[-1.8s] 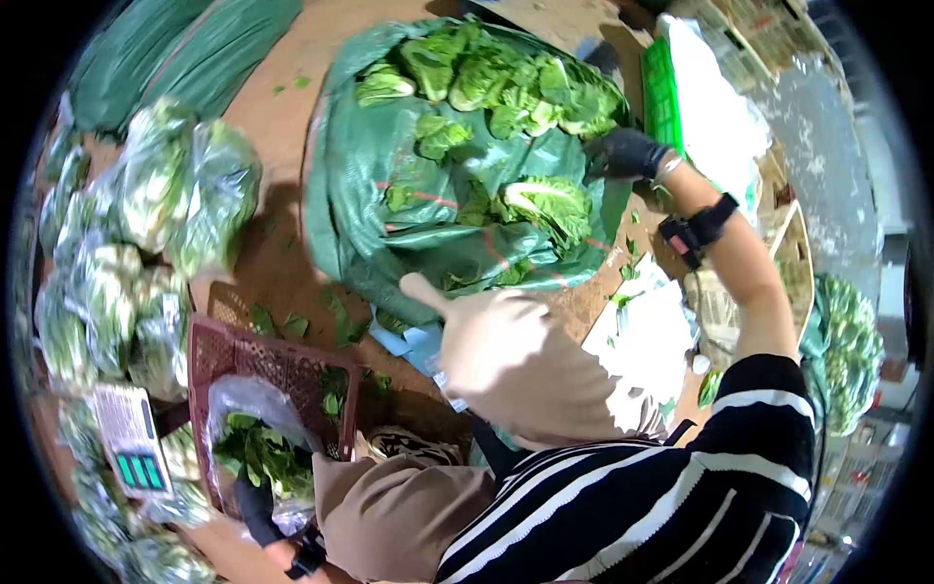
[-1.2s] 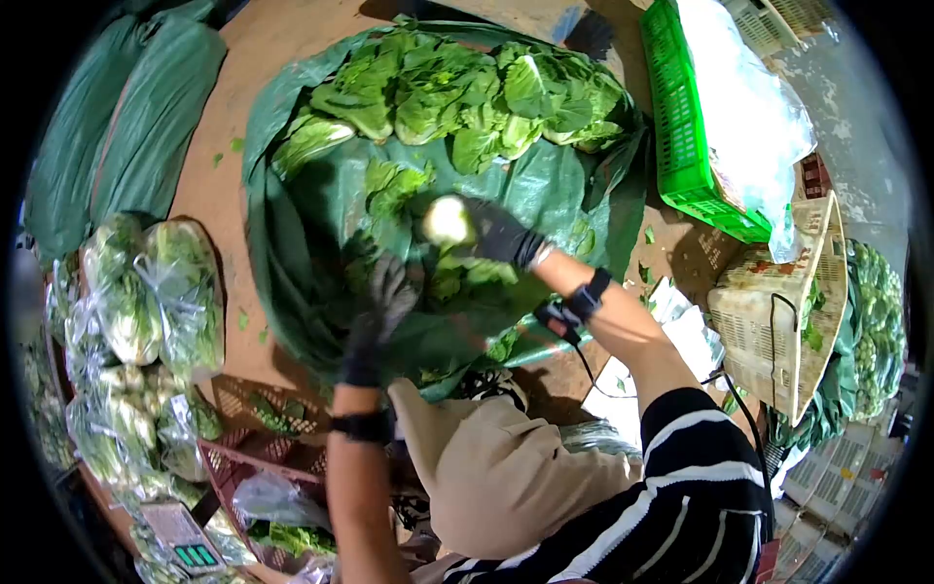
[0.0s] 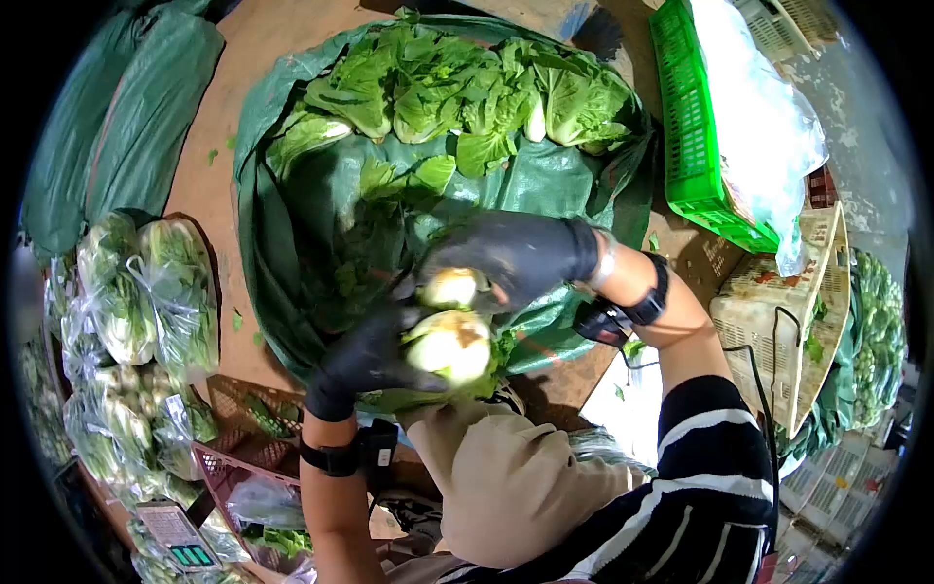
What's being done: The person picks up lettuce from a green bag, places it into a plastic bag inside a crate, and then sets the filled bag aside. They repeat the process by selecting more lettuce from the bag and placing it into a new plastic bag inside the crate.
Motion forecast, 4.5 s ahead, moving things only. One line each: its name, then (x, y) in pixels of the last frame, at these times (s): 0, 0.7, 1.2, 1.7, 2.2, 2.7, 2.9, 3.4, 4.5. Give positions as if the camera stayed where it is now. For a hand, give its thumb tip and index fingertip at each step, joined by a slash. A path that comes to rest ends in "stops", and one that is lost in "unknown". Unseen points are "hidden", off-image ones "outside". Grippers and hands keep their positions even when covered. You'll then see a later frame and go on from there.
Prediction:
lettuce head: (450, 350) (350, 363) (368, 401) (373, 406) (377, 396) (374, 396) (372, 400) (370, 409) outside
lettuce head: (455, 288) (329, 307) (359, 346) (352, 356) (357, 352) (353, 350) (352, 355) (355, 358) outside
lettuce head: (493, 109) (496, 120) (547, 206) (537, 199) (515, 199) (462, 227) (472, 225) (438, 285) (387, 364)
left hand: (438, 389)/(451, 326) (294, 382)/(286, 341) (318, 425)/(303, 366) (328, 429)/(316, 371) (338, 423)/(324, 371) (339, 420)/(322, 372) (338, 425)/(326, 374) (351, 433)/(353, 380) outside
right hand: (474, 309)/(427, 279) (497, 175)/(506, 170) (542, 257)/(561, 246) (541, 248)/(553, 229) (529, 231)/(550, 215) (503, 247)/(507, 231) (511, 243)/(516, 234) (484, 317)/(486, 312) (410, 407)/(331, 391)

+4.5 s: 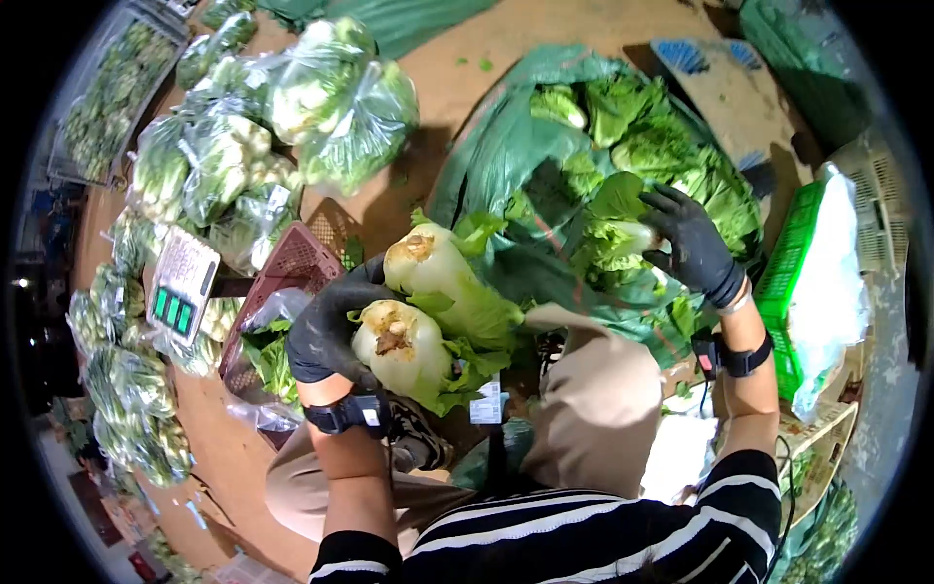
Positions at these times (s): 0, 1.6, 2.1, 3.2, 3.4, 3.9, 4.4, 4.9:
clear plastic bag: (274, 350) (274, 350) (274, 350) (297, 358) (288, 358) (280, 338) (377, 250) (377, 250)
green woven sack: (584, 197) (584, 197) (584, 197) (584, 197) (584, 197) (584, 197) (584, 197) (609, 234)
lettuce head: (409, 350) (309, 524) (280, 353) (302, 355) (303, 353) hidden hidden hidden
lettuce head: (445, 277) (329, 510) (296, 350) (313, 355) (315, 354) hidden hidden hidden
lettuce head: (616, 234) (351, 496) (313, 350) (326, 357) (327, 356) hidden hidden hidden
left hand: (386, 393)/(394, 296) (272, 513)/(279, 485) (286, 317)/(294, 289) (314, 358)/(279, 322) (313, 357)/(281, 323) (326, 433)/(331, 395) (264, 325)/(265, 320) (524, 165)/(527, 139)
right hand: (648, 238)/(636, 202) (316, 465)/(309, 459) (319, 317)/(298, 328) (329, 305)/(342, 297) (294, 308)/(301, 303) (270, 292)/(271, 267) (518, 152)/(536, 129) (474, 278)/(460, 262)

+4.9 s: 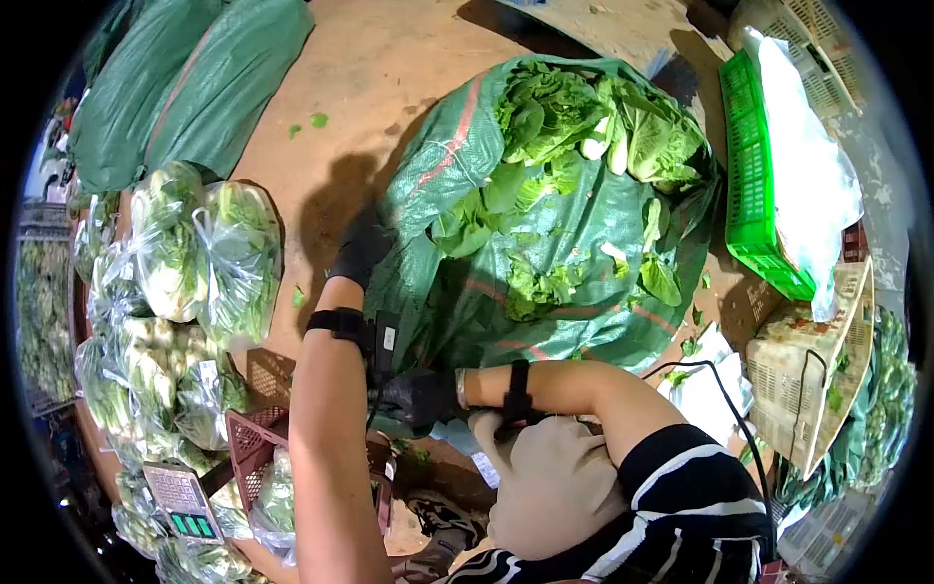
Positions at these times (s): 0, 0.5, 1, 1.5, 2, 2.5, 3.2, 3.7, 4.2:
green woven sack: (540, 226) (471, 286) (445, 273) (449, 256) (461, 254) stops
lettuce head: hidden hidden (439, 288) (439, 288) (439, 288) (401, 314) (402, 327) (379, 354) outside
lettuce head: hidden hidden hidden (489, 276) (498, 261) (437, 286) (427, 304) (395, 313) (326, 556)
lettuce head: hidden hidden hidden hidden (428, 231) (428, 231) (394, 234) (398, 322) outside
left hand: (388, 230)/(375, 193) (282, 306)/(288, 287) (257, 235)/(276, 217) (259, 204)/(236, 190) (369, 241)/(344, 220) (375, 282)/(387, 276) (376, 316)/(383, 303) (357, 334)/(367, 304) (337, 561)/(311, 496)
right hand: (402, 408)/(379, 398) (509, 188)/(514, 175) (445, 104)/(436, 77) (463, 228)/(470, 175) (485, 249)/(482, 197) (443, 174)/(454, 165) (427, 187)/(445, 155) (413, 294)/(400, 256) (312, 581)/(229, 518)

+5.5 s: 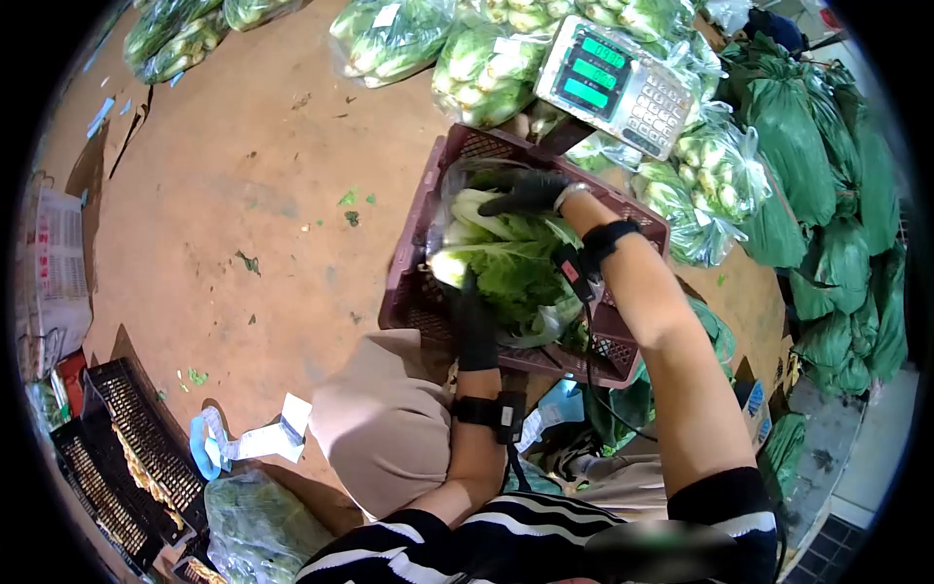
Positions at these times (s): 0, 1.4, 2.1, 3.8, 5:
clear plastic bag: (504, 255) (553, 252) (536, 251) (532, 259) (572, 279)
lettuce head: (508, 219) (566, 226) (557, 237) (528, 258) hidden
left hand: (483, 265)/(469, 254) (493, 224)/(499, 245) (582, 294)/(596, 259) (502, 195)/(490, 191) (538, 250)/(545, 213)
right hand: (493, 209)/(485, 180) (469, 264)/(470, 224) (486, 267)/(484, 238) (624, 248)/(617, 248) (692, 273)/(691, 259)

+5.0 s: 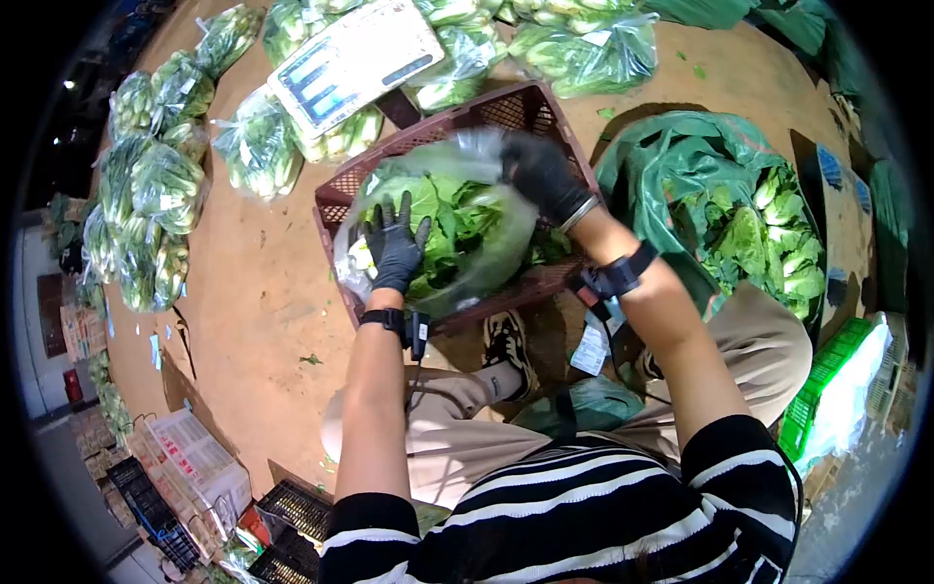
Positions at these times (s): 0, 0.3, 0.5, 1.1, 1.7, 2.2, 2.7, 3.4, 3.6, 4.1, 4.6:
clear plastic bag: (438, 226) (474, 206) (447, 207) (441, 215) (441, 215) (441, 215) (441, 215) (441, 215) (441, 215) (453, 203) (440, 222)
pair of lettuce heads: (744, 245) (744, 245) (744, 244) (744, 239) (744, 247) (763, 252) (868, 273) (544, 432) (391, 348) (446, 194) (459, 217)
left hand: (421, 219)/(401, 190) (421, 218)/(406, 189) (420, 216)/(402, 191) (690, 170)/(669, 139) (745, 240)/(730, 211) (762, 240)/(762, 205) (851, 295)/(855, 192) (474, 419)/(473, 374) (335, 293)/(346, 261) (492, 137)/(502, 107) (483, 230)/(465, 165)
right hand: (507, 127)/(494, 117) (512, 136)/(498, 121) (767, 149)/(725, 118) (769, 233)/(774, 238) (757, 248)/(765, 234) (782, 270)/(801, 262) (863, 312)/(897, 283) (566, 444)/(554, 378) (419, 343)/(393, 327) (485, 186)/(485, 186) (489, 223)/(499, 217)

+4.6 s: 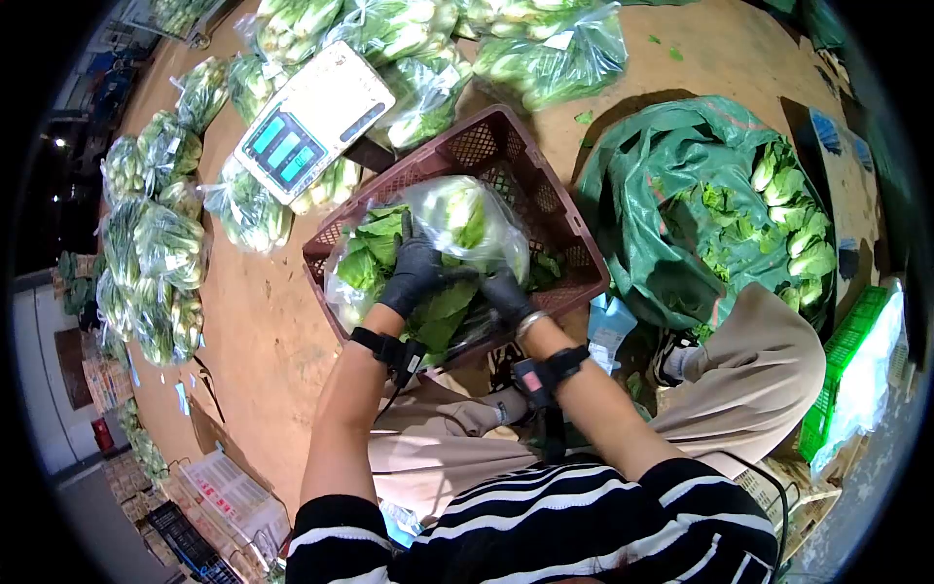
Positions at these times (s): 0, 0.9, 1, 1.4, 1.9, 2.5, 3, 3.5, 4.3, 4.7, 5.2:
clear plastic bag: (430, 263) (400, 299) (418, 278) (412, 270) (506, 244) stops
pair of lettuce heads: (450, 255) (452, 297) (459, 268) (449, 269) hidden hidden hidden hidden hidden hidden hidden
lettuce head: hidden hidden hidden hidden hidden (778, 307) (763, 260) (768, 226) (751, 280) (731, 254) (741, 232)
lettuce head: (813, 257) (813, 257) (813, 257) (813, 257) (813, 257) (813, 257) (813, 257) (827, 256) (782, 246) (762, 216) (773, 185)
left hand: (470, 270)/(445, 207) (467, 276)/(453, 214) (470, 272)/(454, 214) (451, 265)/(426, 217) (626, 413)/(619, 393) (719, 276)/(716, 267) (742, 260)/(742, 254) (775, 248)/(781, 217) (761, 282)/(759, 259) (743, 256)/(730, 224) (760, 243)/(740, 201)
right hand: (476, 262)/(488, 251) (397, 285)/(395, 283) (438, 264)/(431, 258) (719, 374)/(704, 306) (786, 374)/(784, 358) (787, 295)/(804, 300) (793, 259)/(800, 240) (814, 274)/(825, 274) (769, 246)/(764, 235) (776, 210)/(777, 207) (791, 213)/(795, 198)

